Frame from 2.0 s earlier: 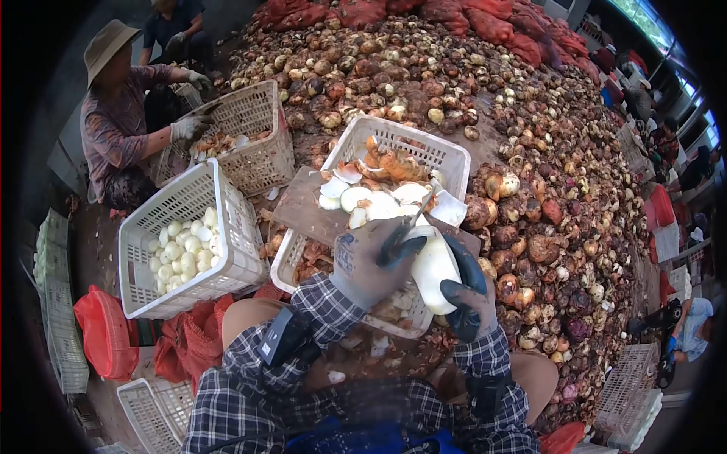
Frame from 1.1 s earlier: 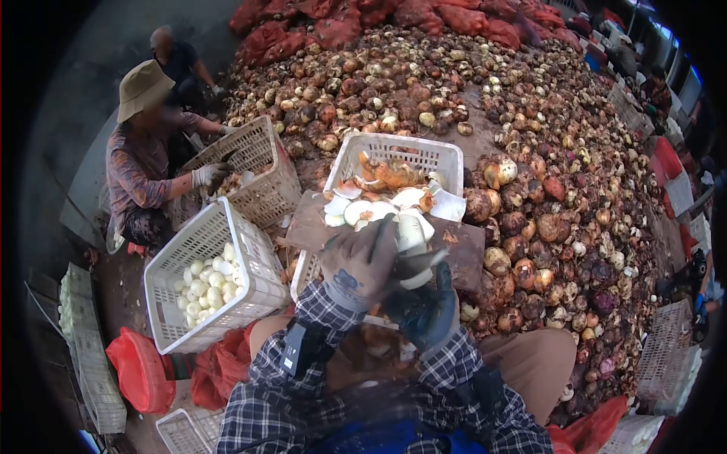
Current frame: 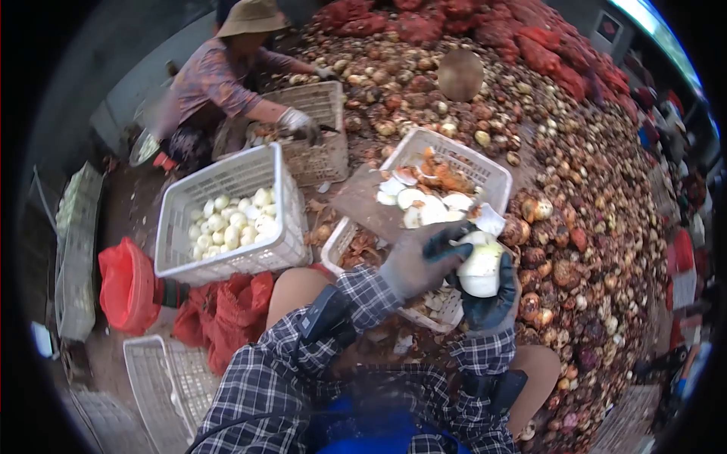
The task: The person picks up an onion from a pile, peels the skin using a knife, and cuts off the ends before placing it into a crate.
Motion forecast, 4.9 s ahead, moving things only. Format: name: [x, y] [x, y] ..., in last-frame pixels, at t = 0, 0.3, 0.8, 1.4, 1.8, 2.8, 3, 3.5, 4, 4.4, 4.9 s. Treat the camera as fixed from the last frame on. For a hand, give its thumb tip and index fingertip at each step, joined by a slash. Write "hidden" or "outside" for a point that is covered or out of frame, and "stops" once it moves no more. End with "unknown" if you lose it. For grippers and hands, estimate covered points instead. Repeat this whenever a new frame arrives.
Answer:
wooden-handled knife: [452, 242] [379, 267] [257, 302] [167, 322] [154, 349] [194, 321] [324, 299] [375, 308] [375, 283] [383, 265] [410, 265]
large peeled white onion: [480, 263] [362, 275] [198, 326] [188, 337] [191, 337] [407, 419] outside hidden hidden hidden hidden
small white onion: [460, 226] [460, 226] [460, 226] [460, 226] [460, 226] [460, 226] [460, 226] [460, 226] [455, 228] [467, 247] [440, 294]
left hand: [469, 256]/[463, 232] [348, 331]/[312, 241] [214, 356]/[193, 321] [185, 326]/[187, 313] [166, 339]/[151, 327] [186, 298]/[198, 283] [335, 266]/[356, 255] [387, 265]/[401, 268] [394, 275]/[400, 274] [406, 268]/[410, 260] [425, 283]/[430, 282]
right hand: [512, 260]/[489, 241] [411, 248]/[380, 228] [187, 357]/[197, 288] [172, 380]/[163, 299] [204, 312]/[194, 292] [459, 402]/[390, 379] outside/[560, 428] outside [454, 248]/[464, 215] [454, 263]/[472, 236] [450, 304]/[458, 277]

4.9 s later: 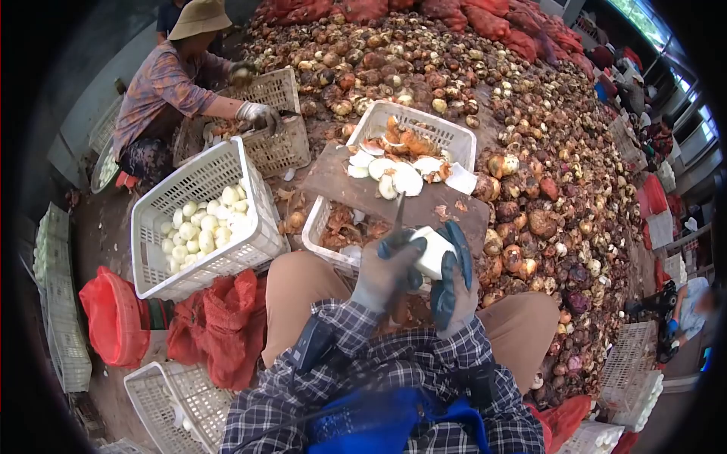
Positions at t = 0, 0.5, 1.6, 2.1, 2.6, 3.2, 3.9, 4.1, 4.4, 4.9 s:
wooden-handled knife: [398, 227] [424, 256] [350, 212] [371, 222] [376, 234] [408, 173] [412, 203] [417, 206] [417, 210] [413, 200]
small white onion: [432, 252] [425, 251] [461, 260] [574, 318] hidden hidden hidden hidden hidden hidden
large brown-skinned onion: [486, 188] [486, 188] [486, 188] [486, 188] [486, 188] [486, 188] [477, 175] [476, 178] [477, 179] [524, 184]
white onion trimmings: [407, 180] [407, 180] [407, 180] [407, 180] [407, 180] [428, 150] [420, 140] stops
left hand: [416, 242]/[420, 241] [420, 262]/[420, 231] [371, 220]/[361, 204] [392, 230]/[395, 224] [393, 229]/[393, 229] [426, 157]/[422, 155] [426, 210]/[426, 209] [429, 216]/[430, 214] [430, 220]/[429, 218] [425, 206]/[431, 206]
right hand: [445, 257]/[447, 231] [441, 248]/[433, 238] [498, 254]/[450, 217] [599, 316]/[591, 282] [556, 450]/[556, 448] [618, 322]/[617, 314] [478, 196]/[482, 170] [474, 197]/[482, 174] [472, 197]/[485, 174] [531, 174]/[533, 177]

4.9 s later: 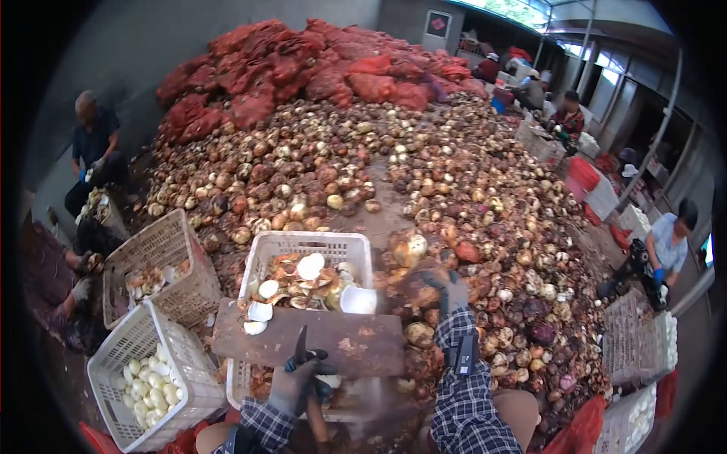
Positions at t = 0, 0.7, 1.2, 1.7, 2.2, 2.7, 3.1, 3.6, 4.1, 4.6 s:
wooden-handled knife: [302, 359] [318, 436] [348, 387] [345, 388] [338, 388] hidden hidden hidden hidden hidden
large brown-skinned onion: [423, 288] [367, 347] [362, 352] [340, 358] [331, 359] [325, 358] [328, 358] [324, 360] [329, 351] [341, 346]
left hand: [315, 362]/[324, 357] [334, 448]/[335, 436] [353, 388]/[343, 377] [349, 393]/[327, 376] [346, 397]/[321, 380] [334, 395]/[319, 384] [335, 394]/[323, 380] [337, 397]/[325, 383] [334, 383]/[326, 374] [337, 384]/[329, 376]
right hand: [428, 274]/[435, 267] [365, 353]/[372, 325] [381, 330]/[378, 316] [357, 340]/[357, 327] [348, 340]/[348, 327] [340, 345]/[345, 330] [346, 340]/[347, 325] [337, 340]/[339, 327] [334, 328]/[342, 317] [339, 316]/[350, 312]

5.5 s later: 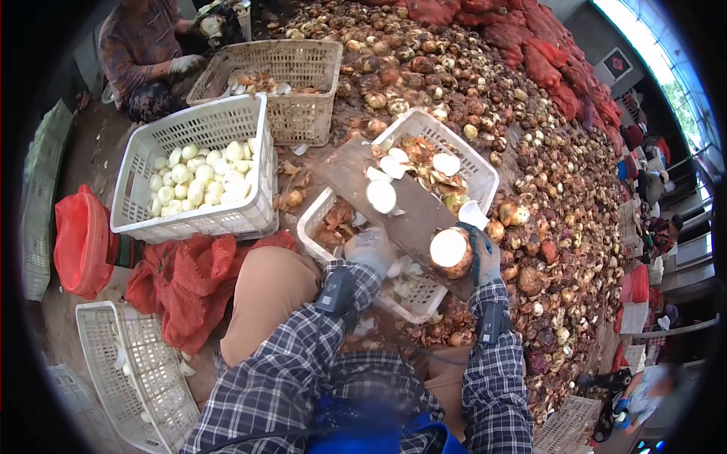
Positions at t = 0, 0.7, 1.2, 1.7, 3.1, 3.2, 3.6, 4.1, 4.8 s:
wooden-handled knife: hidden [413, 234] [426, 269] [433, 276] [452, 229] [447, 237] [432, 255] [443, 270] [435, 256]
large brown-skinned onion: [451, 252] [446, 251] [458, 267] stops
left hand: [392, 246]/[383, 238] [421, 249]/[424, 246] [434, 280]/[426, 269] [439, 284]/[426, 270] [451, 248]/[445, 241] [454, 261]/[452, 242] [437, 255]/[424, 251] [431, 288]/[423, 278] [437, 263]/[432, 245]
right hand: [475, 234]/[469, 230] [454, 246]/[461, 227] [483, 252]/[478, 243] [487, 252]/[476, 244] [480, 255]/[480, 237] [486, 251]/[474, 235] [491, 251]/[474, 237] [480, 254]/[475, 242] [479, 252]/[473, 241]

